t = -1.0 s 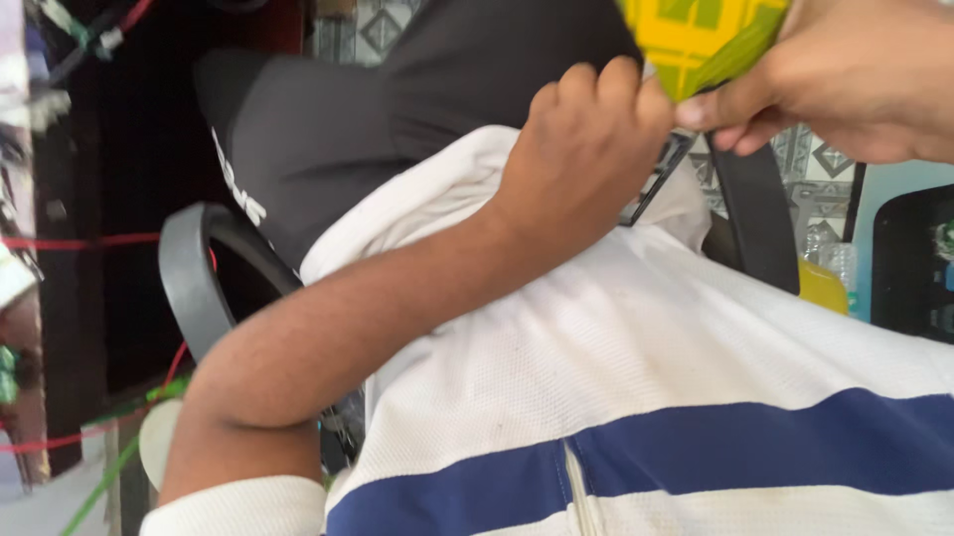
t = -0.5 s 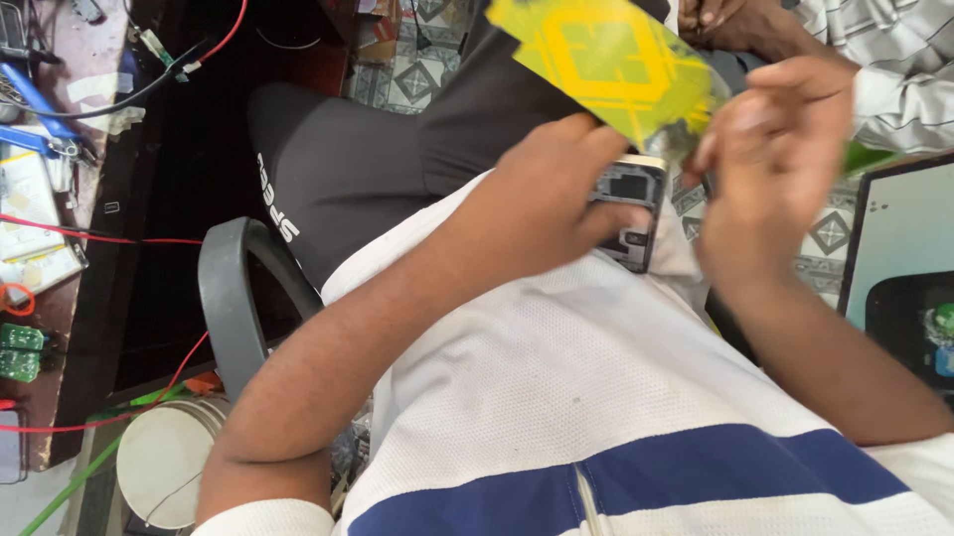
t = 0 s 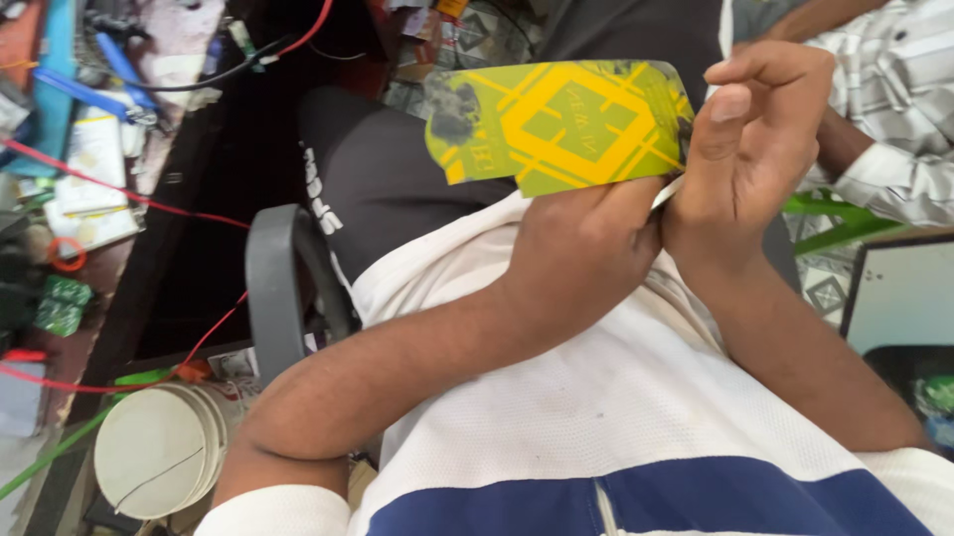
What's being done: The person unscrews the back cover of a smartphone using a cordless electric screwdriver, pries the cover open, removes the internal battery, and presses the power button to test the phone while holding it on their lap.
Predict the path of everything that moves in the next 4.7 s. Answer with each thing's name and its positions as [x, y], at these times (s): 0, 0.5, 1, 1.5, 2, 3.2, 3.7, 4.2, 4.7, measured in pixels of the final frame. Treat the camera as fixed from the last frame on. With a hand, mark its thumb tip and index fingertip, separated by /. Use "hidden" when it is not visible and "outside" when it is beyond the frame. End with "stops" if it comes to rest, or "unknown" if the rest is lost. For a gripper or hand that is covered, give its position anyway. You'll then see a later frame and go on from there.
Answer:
smartphone with exposed back: [663, 198] [630, 199] [601, 201] [576, 202] [582, 194] [573, 231] [592, 224] [593, 223] [607, 220]
yellow patterned phone skin film: [563, 125] [520, 153] [530, 123] [467, 107] [413, 245] stops
left hand: [653, 214]/[658, 199] [617, 242]/[607, 218] [625, 216]/[614, 183] [585, 206]/[562, 159] [536, 208]/[476, 204] [569, 238]/[524, 218] [591, 230]/[549, 206] [592, 233]/[553, 201] [592, 228]/[582, 200]
right hand: [725, 102]/[721, 94] [606, 148]/[625, 129] [608, 103]/[638, 123] [622, 100]/[612, 114] [635, 201]/[644, 176] [613, 237]/[629, 222] [622, 226]/[634, 218] [616, 224]/[627, 215] [611, 226]/[619, 215]

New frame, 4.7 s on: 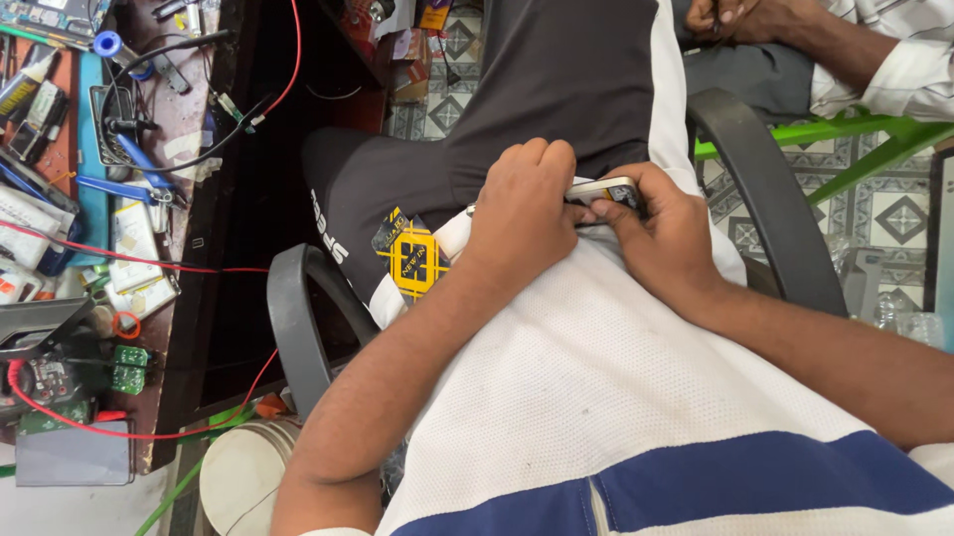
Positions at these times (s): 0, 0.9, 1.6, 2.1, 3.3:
smartphone with exposed back: [593, 197] [619, 198] [590, 198] [579, 186] [583, 213]
left hand: [581, 208]/[560, 182] [659, 223]/[599, 181] [602, 192]/[571, 187] [582, 183]/[561, 172] [577, 205]/[528, 215]
right hand: [600, 201]/[606, 189] [643, 204]/[636, 177] [620, 193]/[601, 181] [609, 186]/[591, 179] [574, 220]/[561, 189]

